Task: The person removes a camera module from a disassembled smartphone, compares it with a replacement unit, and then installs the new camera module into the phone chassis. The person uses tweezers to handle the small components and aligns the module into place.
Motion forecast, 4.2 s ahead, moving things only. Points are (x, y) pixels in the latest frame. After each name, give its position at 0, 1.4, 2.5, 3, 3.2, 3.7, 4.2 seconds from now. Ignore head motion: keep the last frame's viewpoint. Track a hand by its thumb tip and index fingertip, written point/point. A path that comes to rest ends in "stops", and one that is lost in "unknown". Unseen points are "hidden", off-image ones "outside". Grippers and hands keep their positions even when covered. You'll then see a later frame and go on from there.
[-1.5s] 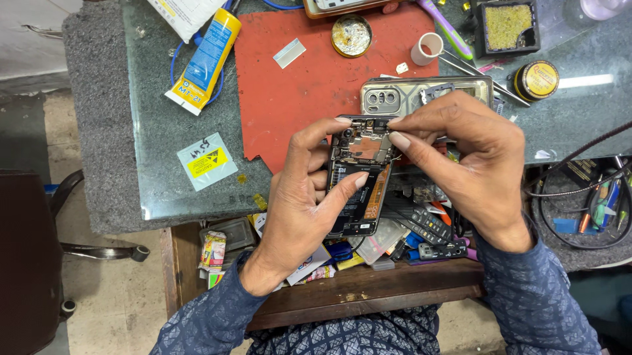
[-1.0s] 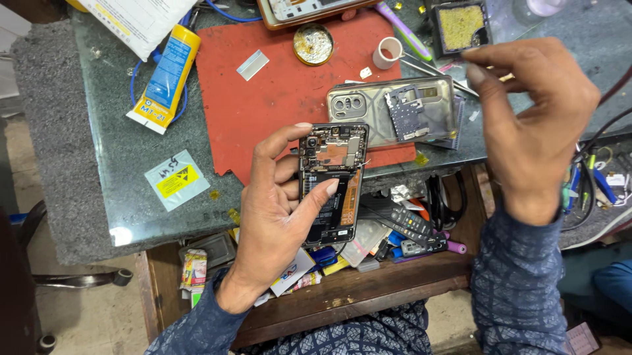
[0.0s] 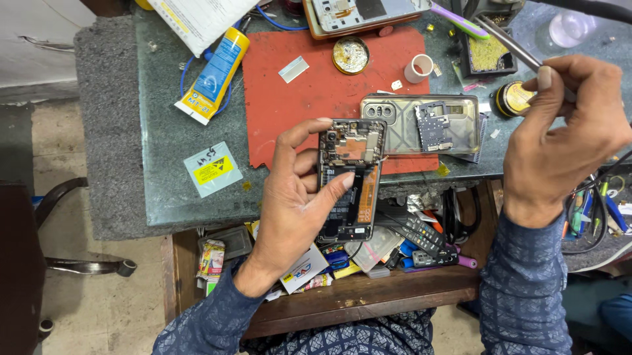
opened smartphone chassis with exposed battery: (351, 180) (313, 183) (311, 186) (315, 188) (316, 187) (316, 186) (306, 190)
metal tweezers: (523, 57) (389, 126) (382, 129) (412, 118) (438, 121) (372, 145) (355, 151)
left hand: (350, 179)/(323, 123) (312, 184)/(290, 130) (311, 188)/(284, 134) (315, 190)/(287, 126) (315, 189)/(283, 118) (315, 185)/(285, 112) (271, 154)/(282, 136)
right hand: (552, 88)/(549, 88) (385, 135)/(399, 122) (376, 137)/(390, 127) (417, 115)/(414, 118) (452, 102)/(426, 123) (334, 159)/(336, 116) (325, 161)/(322, 120)

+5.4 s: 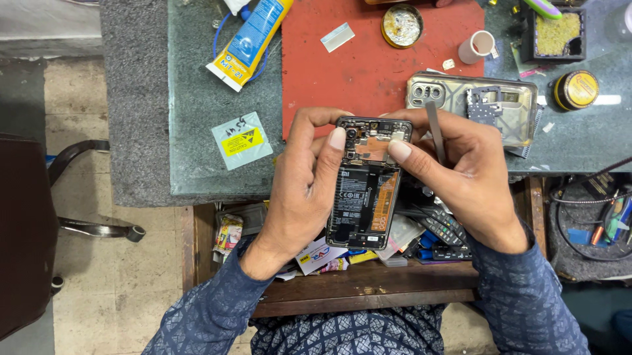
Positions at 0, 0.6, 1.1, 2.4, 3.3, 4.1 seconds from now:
opened smartphone chassis with exposed battery: (367, 183) (364, 187) (365, 183) (369, 162) (366, 162) (372, 157)
metal tweezers: (436, 138) (439, 137) (439, 135) (443, 120) (441, 127) (453, 122)
left hand: (340, 135)/(343, 121) (340, 136)/(346, 123) (338, 136)/(347, 118) (355, 156)/(347, 87) (364, 145)/(349, 94) (358, 141)/(357, 93)
right hand: (396, 148)/(389, 121) (394, 150)/(394, 134) (394, 143)/(395, 133) (392, 132)/(394, 121) (391, 138)/(396, 124) (402, 130)/(407, 118)

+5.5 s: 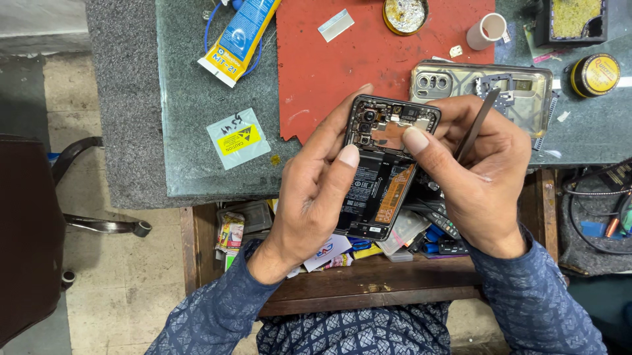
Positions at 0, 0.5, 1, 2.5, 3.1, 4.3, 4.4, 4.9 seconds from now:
metal tweezers: (474, 129) (476, 131) (476, 134) (479, 134) (482, 133) (477, 136) (475, 136) (466, 141)
left hand: (354, 150)/(359, 96) (356, 147)/(363, 99) (356, 151)/(361, 102) (352, 148)/(354, 97) (350, 149)/(350, 96) (371, 160)/(342, 95) (381, 165)/(354, 99) (382, 164)/(357, 108)

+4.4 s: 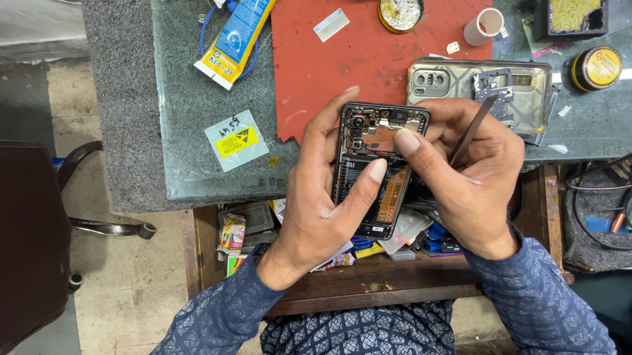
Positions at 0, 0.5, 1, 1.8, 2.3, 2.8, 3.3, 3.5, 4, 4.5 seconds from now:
opened smartphone chassis with exposed battery: (377, 172) (372, 175) (370, 177) (379, 174) (376, 176) (368, 180) (369, 184) (370, 183) (372, 181) (368, 184)
metal tweezers: (469, 133) (460, 139) (460, 141) (470, 139) (467, 148) (459, 152) (456, 145) (458, 145) stops
left hand: (376, 164)/(347, 99) (376, 163)/(351, 107) (374, 161)/(351, 109) (386, 168)/(363, 106) (378, 170)/(358, 123) (370, 173)/(352, 121) (381, 173)/(355, 118) (380, 169)/(354, 123) (385, 165)/(357, 116) (381, 167)/(352, 123)
right hand: (408, 138)/(416, 114) (401, 141)/(412, 119) (400, 144)/(409, 120) (409, 141)/(418, 115) (406, 148)/(415, 127) (399, 152)/(408, 128) (397, 151)/(403, 126) (400, 148)/(404, 126) (421, 136)/(408, 126) (424, 137)/(407, 133)

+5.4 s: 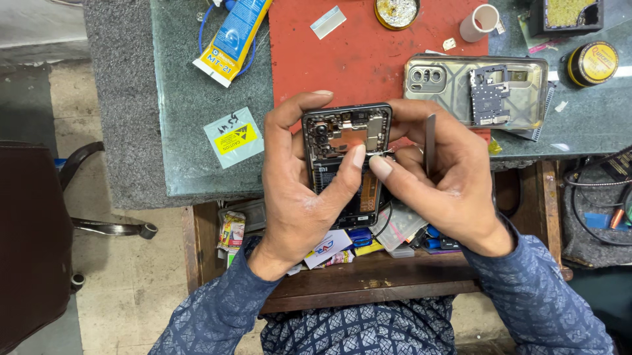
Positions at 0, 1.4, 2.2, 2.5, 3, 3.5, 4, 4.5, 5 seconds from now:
opened smartphone chassis with exposed battery: (348, 168) (365, 165) (375, 175) (377, 175) (379, 179) (369, 170) (339, 109) (335, 101) (337, 75)
metal tweezers: (431, 150) (436, 135) (451, 126) (448, 129) (441, 135) (470, 123) (514, 87) hidden hidden
translucent phone case holding a dark cover plate: (476, 92) (476, 92) (476, 92) (476, 92) (476, 92) (476, 92) (476, 92) (476, 92) (488, 79)
left hand: (361, 153)/(323, 103) (354, 156)/(341, 104) (369, 163)/(355, 97) (369, 165)/(355, 98) (371, 170)/(355, 109) (376, 154)/(352, 80) (354, 66)/outside (295, 42)/outside (262, 62)/(224, 2)
right hand: (382, 163)/(385, 112) (376, 149)/(392, 106) (403, 134)/(399, 113) (396, 131)/(393, 113) (393, 134)/(394, 115) (426, 123)/(429, 91) (449, 85)/(466, 55) (368, 103)/outside (375, 29)/outside

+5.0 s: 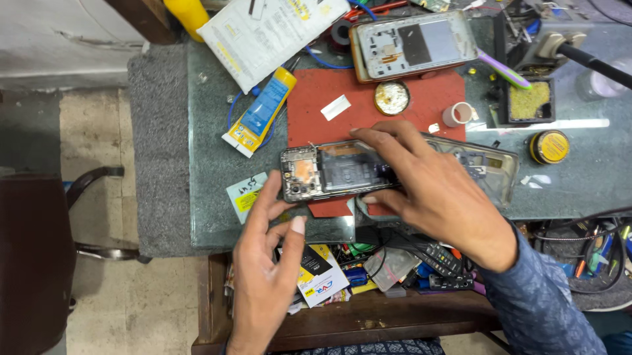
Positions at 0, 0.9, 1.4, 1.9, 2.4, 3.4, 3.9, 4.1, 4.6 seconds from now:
opened smartphone chassis with exposed battery: (341, 170) (349, 166) (354, 182) (354, 180) (353, 167) stops
metal tweezers: hidden hidden (484, 179) (463, 199) (397, 162) (345, 154) (342, 153) (341, 154) (338, 159)
translucent phone case holding a dark cover plate: (462, 170) (463, 177) (482, 180) (481, 162) stops
left hand: (299, 222)/(273, 175) (358, 221)/(346, 154) (371, 242)/(376, 170) (311, 192)/(305, 160) (301, 159)/(299, 141) (285, 146)/(285, 126) stops
right hand: (373, 202)/(359, 132) (447, 222)/(469, 156) (480, 230)/(516, 163) (502, 172)/(435, 192) (367, 157)/(380, 153) (322, 147)/(318, 133) (319, 146)/(315, 134) (318, 146)/(314, 134) (317, 150)/(311, 138)

